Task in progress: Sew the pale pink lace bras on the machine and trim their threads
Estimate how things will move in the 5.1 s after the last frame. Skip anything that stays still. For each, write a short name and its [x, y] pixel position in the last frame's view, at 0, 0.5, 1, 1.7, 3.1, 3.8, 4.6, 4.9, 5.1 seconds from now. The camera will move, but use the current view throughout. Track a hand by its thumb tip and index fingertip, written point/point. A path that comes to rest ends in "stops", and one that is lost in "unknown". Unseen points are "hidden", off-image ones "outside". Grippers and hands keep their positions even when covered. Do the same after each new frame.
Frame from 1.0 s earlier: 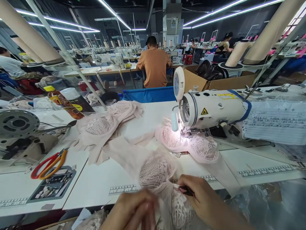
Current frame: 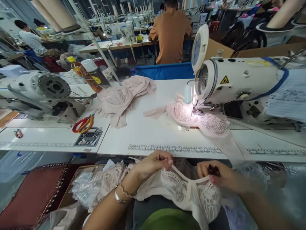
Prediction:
pale pink lace bra: [187, 190] [191, 199] [191, 200] [190, 200] [193, 201] [188, 201] [186, 200] [187, 198] [189, 196]
small black thread snips: [214, 171] [217, 165] [220, 168] [217, 175] [227, 175] [214, 182] [214, 191] [210, 188] [214, 184]
left hand: [175, 164]/[164, 172] [176, 161]/[165, 168] [175, 161]/[166, 169] [179, 160]/[169, 168] [173, 162]/[167, 171] [180, 166]/[173, 174] [177, 163]/[170, 172] [178, 163]/[170, 171] [178, 162]/[170, 169]
right hand: [209, 180]/[213, 181] [215, 171]/[215, 174] [219, 176]/[217, 176] [223, 191]/[207, 188] [222, 181]/[223, 187] [200, 188]/[202, 193] [195, 193]/[193, 193] [194, 193]/[199, 196] [197, 190]/[204, 199]

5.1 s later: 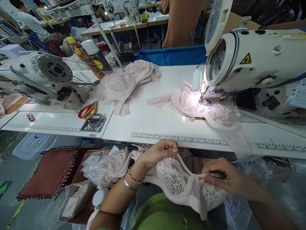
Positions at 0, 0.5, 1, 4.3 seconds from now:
small black thread snips: [218, 174] hidden hidden [220, 113]
left hand: [181, 150]/[172, 156] [199, 187]/[185, 178] [190, 195]/[177, 169] [195, 112]/[199, 111]
right hand: [199, 177]/[205, 186] [196, 176]/[200, 183] [200, 178]/[203, 183] [218, 111]/[209, 110]

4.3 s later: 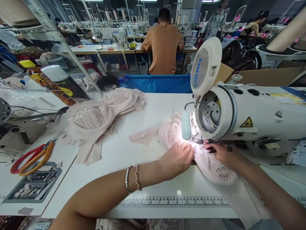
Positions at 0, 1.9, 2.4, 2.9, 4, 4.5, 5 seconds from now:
pale pink lace bra: [197, 151] [196, 157] [183, 157] [179, 158] [166, 143] [168, 140] [170, 137]
small black thread snips: [213, 149] [206, 156] [203, 157] hidden [206, 161] stops
left hand: [187, 155]/[191, 151] [184, 152]/[189, 148] [182, 141]/[185, 147] [187, 157]/[188, 160] [185, 147]/[184, 150] [186, 147]/[184, 152] [183, 146]/[180, 152]
right hand: [211, 147]/[201, 144] [208, 152]/[193, 145] [210, 152]/[193, 145] unknown

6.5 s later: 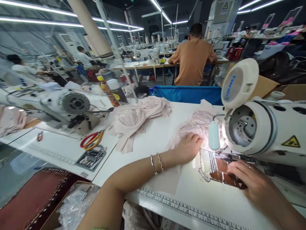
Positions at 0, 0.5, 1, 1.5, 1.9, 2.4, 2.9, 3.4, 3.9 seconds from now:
pale pink lace bra: [139, 113] [136, 114] [174, 187] [214, 206] [209, 205] [204, 201] [203, 208] [197, 204] [198, 210]
small black thread snips: hidden hidden hidden [224, 214] [221, 211] [208, 203] [210, 220] [194, 217] [194, 225]
left hand: [200, 147]/[201, 142] [132, 125]/[131, 122] [157, 185]/[158, 194] outside [203, 207]/[187, 216] [200, 216]/outside [191, 175]/[188, 187] [191, 165]/[186, 178] [196, 170]/[190, 182]

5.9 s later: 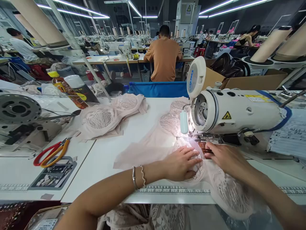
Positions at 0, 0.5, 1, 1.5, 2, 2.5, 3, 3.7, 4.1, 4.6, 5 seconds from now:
pale pink lace bra: [206, 171] [204, 173] [205, 174] [205, 175] [205, 173] [201, 168] [198, 167] [199, 165] [199, 160] [198, 156] [198, 154]
small black thread snips: [207, 151] [200, 147] [196, 153] [193, 154] [194, 151] [196, 152] [203, 158] [205, 159] [201, 155] [203, 154] [205, 154]
left hand: [197, 175]/[201, 160] [194, 160]/[197, 155] [197, 164]/[192, 148] [196, 163]/[192, 144] [195, 160]/[190, 145] [187, 155]/[190, 154] [191, 160]/[186, 155] [192, 162]/[189, 156] [192, 159]/[188, 152] [194, 164]/[188, 148] [194, 162]/[189, 147]
right hand: [211, 153]/[210, 154] [195, 145]/[199, 150] [198, 149]/[193, 150] [200, 151]/[190, 144] [200, 149]/[193, 146] [203, 150]/[190, 143] [205, 156]/[199, 155] [207, 156]/[194, 147] [206, 155]/[191, 143] [203, 151]/[191, 145] unknown

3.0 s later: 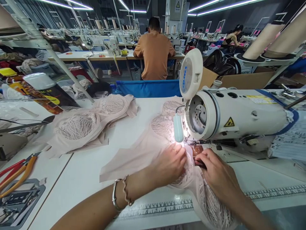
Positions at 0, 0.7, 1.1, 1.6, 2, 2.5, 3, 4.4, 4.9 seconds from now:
pale pink lace bra: [162, 126] [162, 126] [162, 126] [162, 126] [162, 126] [162, 126] [162, 126] [136, 126] [134, 127]
pale pink lace bra: [196, 179] [198, 177] [197, 170] [196, 166] [195, 164] [196, 164] [194, 164] [204, 177] [204, 177]
small black thread snips: [201, 165] [202, 165] [198, 160] [199, 159] [202, 159] [206, 160] [205, 165] [163, 153] [160, 133]
left hand: [187, 169]/[182, 163] [189, 170]/[186, 164] [189, 167]/[184, 159] [191, 174]/[184, 155] [191, 172]/[185, 153] [192, 171]/[183, 156] [192, 169]/[185, 154] [110, 99]/[127, 96] [109, 100]/[125, 96]
right hand: [202, 162]/[196, 162] [205, 162]/[190, 152] [203, 160]/[187, 147] [200, 156]/[187, 150] unknown

